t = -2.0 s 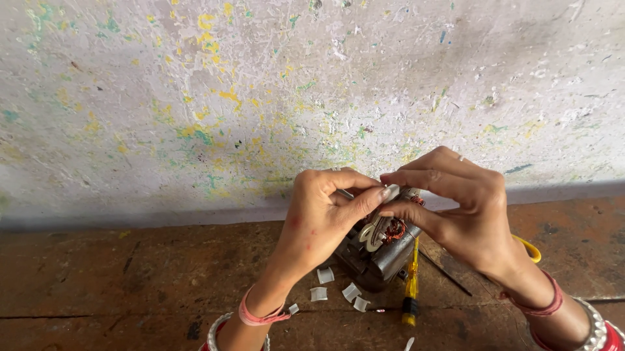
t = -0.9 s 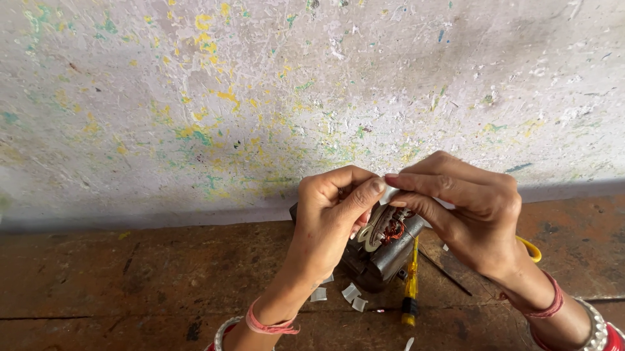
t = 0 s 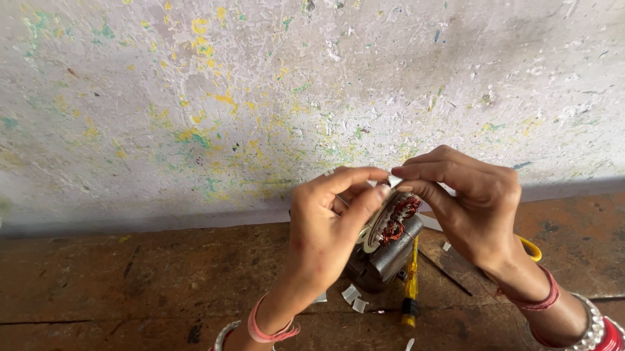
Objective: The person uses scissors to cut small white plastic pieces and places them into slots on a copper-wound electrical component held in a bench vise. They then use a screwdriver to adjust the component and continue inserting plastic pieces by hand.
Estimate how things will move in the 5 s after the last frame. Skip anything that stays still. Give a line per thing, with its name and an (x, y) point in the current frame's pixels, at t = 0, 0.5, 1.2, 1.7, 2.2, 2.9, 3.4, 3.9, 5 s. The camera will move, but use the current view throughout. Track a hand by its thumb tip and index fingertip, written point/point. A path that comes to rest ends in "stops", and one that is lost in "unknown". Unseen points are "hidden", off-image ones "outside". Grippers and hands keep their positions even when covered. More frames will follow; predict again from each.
small white folded plastic piece: (394, 181) (392, 188) (388, 179) (394, 178) (391, 178) (399, 185) (435, 216) (409, 228) hidden
left hand: (384, 195)/(388, 175) (391, 196)/(383, 180) (374, 182)/(376, 175) (386, 189)/(385, 171) (381, 182)/(380, 174) (388, 190)/(389, 182) (361, 179)/(365, 178) (350, 219)/(378, 210) (360, 219)/(378, 218)
right hand: (406, 178)/(403, 175) (403, 185)/(399, 181) (422, 172)/(410, 162) (404, 179)/(399, 170) (403, 183)/(397, 171) (410, 191)/(406, 180) (446, 212)/(446, 216) (415, 234)/(417, 230) (405, 234)/(411, 232)

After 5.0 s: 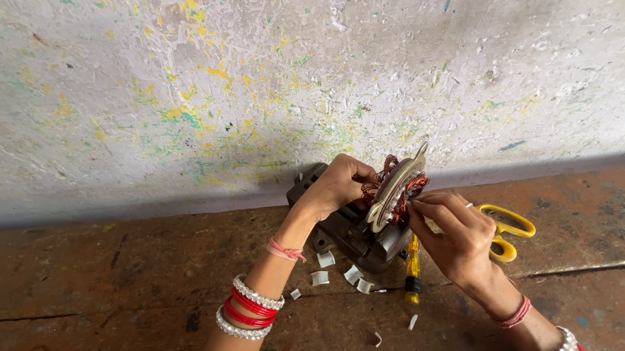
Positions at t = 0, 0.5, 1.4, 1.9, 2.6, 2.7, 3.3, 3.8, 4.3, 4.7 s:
left hand: (361, 196)/(380, 194) (362, 197)/(379, 196) (371, 198)/(384, 196) (372, 196)/(387, 192) (370, 200)/(390, 192) (368, 202)/(388, 192) (373, 198)/(391, 188) (371, 201)/(378, 195) (349, 230)/(345, 226) (320, 284)/(314, 275)
right hand: (410, 208)/(416, 205) (415, 213)/(412, 205) (418, 205)/(423, 201) (424, 197)/(426, 195) (425, 208)/(428, 198) (429, 210)/(425, 206) (423, 228)/(406, 216) (427, 228)/(404, 215) (429, 225)/(406, 220) (470, 188)/(470, 188)

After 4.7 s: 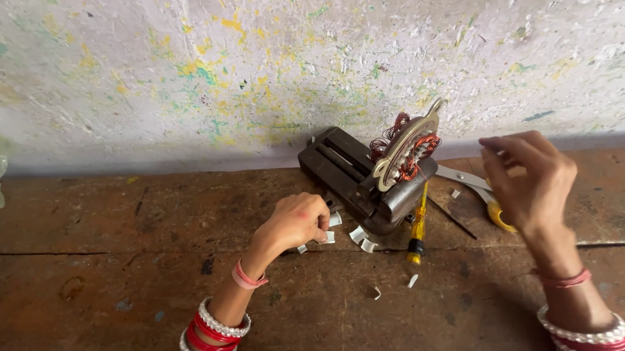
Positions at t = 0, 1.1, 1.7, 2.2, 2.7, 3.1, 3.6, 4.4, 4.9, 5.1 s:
small white curved plastic piece: (368, 246) (371, 254) (351, 212) (328, 194) (337, 201) (329, 194) (338, 167) (375, 66) (361, 66) (362, 71)
yellow-handled scissors: (480, 185) (479, 182) (480, 173) (486, 162) (483, 131) (510, 122) (503, 129) (487, 76) (452, 73) (453, 71)
left hand: (327, 239)/(321, 231) (372, 258)/(365, 245) (347, 211)/(348, 208) (326, 191)/(327, 189) (332, 197)/(334, 184) (328, 195)/(320, 175) (341, 174)/(336, 163) (369, 63)/(356, 61) (352, 66)/(334, 79) (355, 76)/(336, 84)
right hand: (487, 149)/(487, 149) (499, 208)/(501, 178) (500, 197)/(514, 176) (496, 185)/(508, 158) (498, 166)/(506, 139) (483, 168)/(495, 145) (476, 176)/(487, 151) (478, 141)/(482, 95) (460, 127)/(464, 78) (460, 127)/(464, 76)

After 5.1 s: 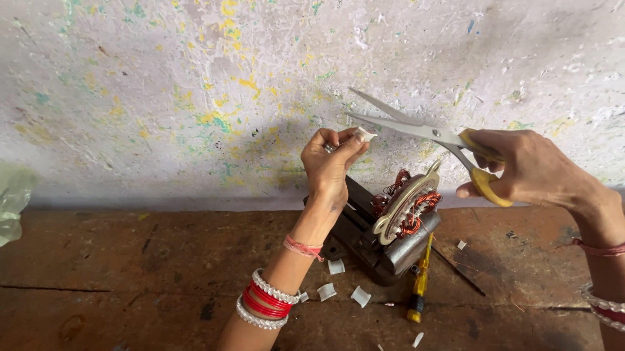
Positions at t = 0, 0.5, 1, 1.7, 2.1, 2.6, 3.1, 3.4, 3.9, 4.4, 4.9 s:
small white curved plastic piece: (365, 135) (368, 134) (370, 133) (371, 137) (371, 137) (373, 140) (373, 142) (373, 143) (378, 147) (374, 141) (369, 146)
yellow-handled scissors: (450, 139) (441, 154) (436, 155) (435, 157) (436, 156) (438, 157) (440, 156) (441, 155) (452, 148) stops
left hand: (358, 138)/(340, 145) (362, 143)/(345, 144) (368, 142)/(344, 154) (367, 146)/(347, 158) (368, 146)/(347, 158) (368, 146)/(347, 159) (368, 147)/(347, 160) (370, 148)/(349, 161) (374, 150)/(357, 153) (370, 147)/(370, 140) (372, 150)/(373, 134)
right hand: (458, 191)/(462, 142) (455, 205)/(457, 152) (448, 203)/(444, 155) (450, 211)/(448, 158) (449, 208)/(445, 156) (455, 202)/(450, 162) (458, 198)/(455, 158) (457, 201)/(458, 156) (476, 168)/(465, 154) (472, 169)/(468, 151) (470, 172)/(469, 151)

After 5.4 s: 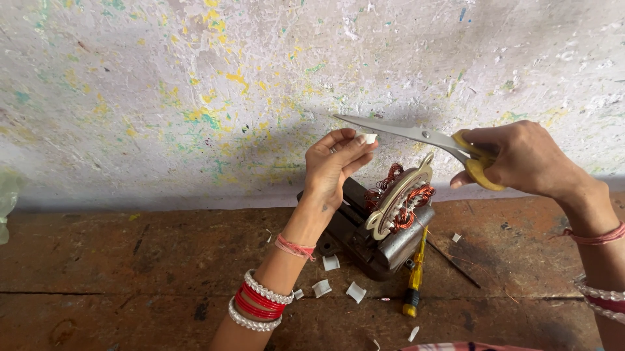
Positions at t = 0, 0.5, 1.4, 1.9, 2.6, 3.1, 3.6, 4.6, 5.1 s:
yellow-handled scissors: (440, 140) (434, 148) (434, 146) (433, 148) (431, 150) (428, 151) (429, 152) (430, 151) (434, 150)
left hand: (363, 140)/(358, 135) (359, 138)/(348, 136) (360, 139)/(350, 139) (359, 138)/(344, 149) (361, 138)/(352, 144) (358, 137)/(352, 135) (358, 135)/(346, 141) (356, 138)/(338, 141) (359, 139)/(341, 145)
right hand: (468, 162)/(459, 143) (446, 194)/(445, 159) (446, 191)/(448, 158) (444, 198)/(446, 159) (445, 198)/(445, 163) (441, 189)/(441, 160) (447, 183)/(452, 175) (449, 178)/(448, 167) (446, 191)/(452, 166)

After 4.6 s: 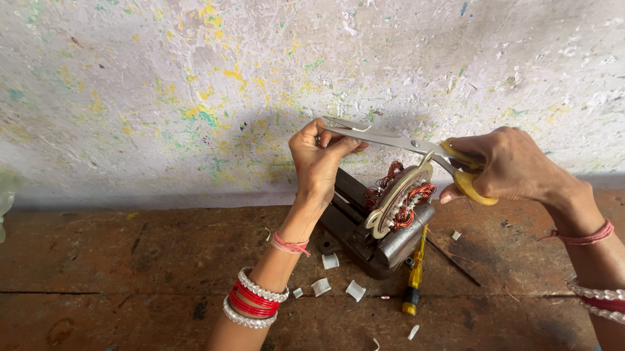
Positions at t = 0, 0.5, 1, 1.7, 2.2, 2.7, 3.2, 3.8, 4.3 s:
small white curved plastic piece: (360, 137) (365, 143) (358, 134) (356, 127) (356, 122) (361, 126) (372, 135) (371, 138) (371, 141)
yellow-handled scissors: (430, 149) (433, 149) (447, 141) (441, 138) (437, 145) (431, 149) (433, 150) (433, 150) (440, 146)
left hand: (354, 136)/(337, 140) (357, 138)/(340, 144) (356, 136)/(354, 121) (358, 137)/(355, 122) (355, 136)/(357, 128) (359, 137)/(361, 130) (368, 144)/(371, 139) (369, 147)/(373, 145) (371, 146)/(374, 139)
right hand: (449, 177)/(447, 166) (445, 190)/(451, 165) (471, 159)/(463, 153) (452, 182)/(454, 143) (451, 182)/(448, 154) (460, 176)/(443, 154) (447, 190)/(446, 164) (449, 195)/(448, 161) (455, 186)/(454, 159)

